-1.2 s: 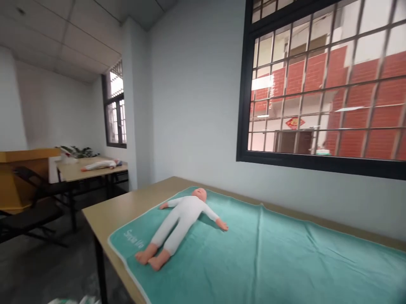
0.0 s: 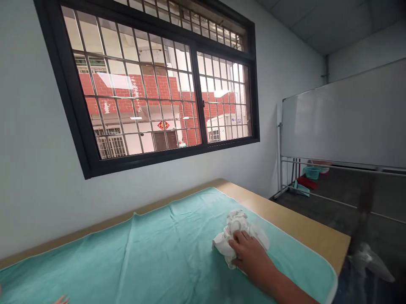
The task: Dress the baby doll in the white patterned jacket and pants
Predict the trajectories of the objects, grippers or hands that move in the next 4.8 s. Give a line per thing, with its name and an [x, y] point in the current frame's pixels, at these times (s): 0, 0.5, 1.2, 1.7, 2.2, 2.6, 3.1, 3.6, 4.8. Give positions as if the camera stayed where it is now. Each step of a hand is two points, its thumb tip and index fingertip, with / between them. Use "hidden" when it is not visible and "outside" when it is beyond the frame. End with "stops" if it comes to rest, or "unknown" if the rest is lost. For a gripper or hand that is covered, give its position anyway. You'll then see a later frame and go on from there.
white patterned baby jacket: [233, 236] [208, 205] [82, 284] [78, 272] [58, 297] [74, 301] [56, 297] outside [105, 299]
right hand: [240, 257]/[231, 246] [217, 172]/[213, 171] [124, 212]/[127, 215] [133, 216]/[130, 213] [99, 249]/[108, 249] [131, 213]/[146, 221] [168, 266]/[163, 266] outside [156, 214]/[158, 215]

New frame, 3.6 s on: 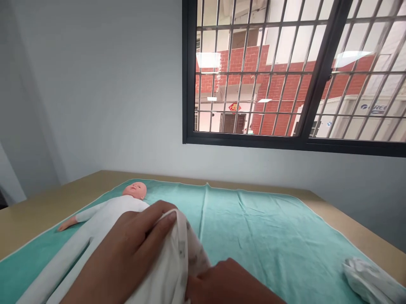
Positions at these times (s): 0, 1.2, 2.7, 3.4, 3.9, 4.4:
baby doll: [111, 215] [111, 215] [111, 215] [111, 215] [141, 229] [184, 250]
white patterned baby jacket: [174, 262] [205, 255] [209, 257] [202, 251] stops
left hand: [174, 208]/[174, 225] [185, 203]/[181, 208] [222, 262]/[230, 264] [122, 220]/[126, 215] unknown
right hand: outside [241, 202]/[241, 203] [256, 223]/[251, 216] [204, 245]/[200, 241] unknown

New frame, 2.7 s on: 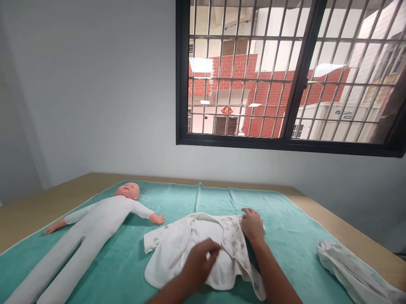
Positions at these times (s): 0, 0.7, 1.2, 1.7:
baby doll: [103, 221] [103, 221] [136, 226] [179, 232]
white patterned baby jacket: [202, 247] [195, 239] stops
left hand: [213, 250]/[220, 252] [117, 217]/[120, 212] unknown
right hand: [245, 216]/[240, 210] [197, 235]/[193, 233] unknown

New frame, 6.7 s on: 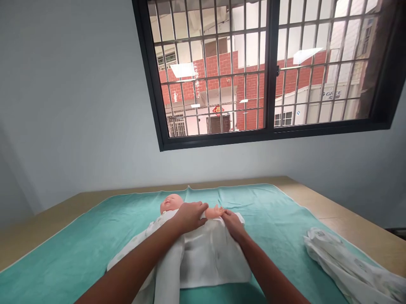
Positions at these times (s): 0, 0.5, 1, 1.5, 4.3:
baby doll: [170, 235] [170, 235] [171, 236] [157, 263] [157, 263]
white patterned baby jacket: [197, 249] [196, 249] [192, 249] [177, 246] [170, 248]
left hand: [203, 219]/[204, 214] [197, 226]/[200, 223] [208, 232]/[204, 222] [164, 233]/[167, 220] [136, 258]/[142, 254]
right hand: [218, 211]/[218, 218] [217, 202]/[220, 211] [207, 210]/[206, 213] [181, 218]/[180, 207] [175, 258]/[171, 239]

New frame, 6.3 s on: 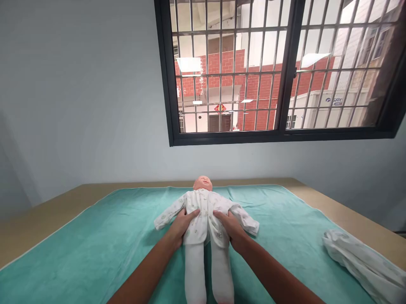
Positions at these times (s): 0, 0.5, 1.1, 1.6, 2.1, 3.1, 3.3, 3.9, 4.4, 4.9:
baby doll: [205, 220] [210, 213] [207, 222] stops
white patterned baby jacket: [205, 215] [211, 207] [207, 215] stops
white patterned baby pants: [365, 263] [365, 263] [365, 263] [372, 269] [221, 264] outside outside outside outside outside
left hand: [200, 208]/[199, 204] [202, 204]/[202, 202] [192, 224]/[191, 225] [197, 238]/[199, 235] [210, 244]/[212, 229] [216, 262]/[214, 267] [202, 259]/[202, 272] outside [211, 298]/[219, 283] [205, 287]/[214, 291]
right hand: [216, 211]/[214, 206] [223, 206]/[220, 203] [239, 248]/[234, 241] [373, 280]/[376, 281] unknown

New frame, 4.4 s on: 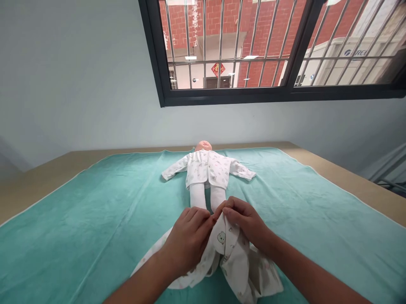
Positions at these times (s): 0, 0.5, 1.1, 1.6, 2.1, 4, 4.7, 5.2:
white patterned baby pants: [219, 253] [215, 260] [218, 260] [208, 263] [217, 261] [198, 244] [212, 247] [203, 240]
left hand: [211, 229]/[219, 219] [206, 222]/[214, 224] [209, 243]/[215, 228] [190, 206]/[199, 222] [220, 235]/[222, 229] [210, 224]/[212, 213] [212, 239]/[218, 229] [224, 232]/[226, 211]
right hand: [225, 205]/[227, 216] [219, 237]/[221, 232] [225, 224]/[234, 226] [237, 269]/[227, 264] [223, 212]/[221, 226] [221, 218]/[202, 218] [222, 234]/[225, 221] [231, 223]/[224, 203]

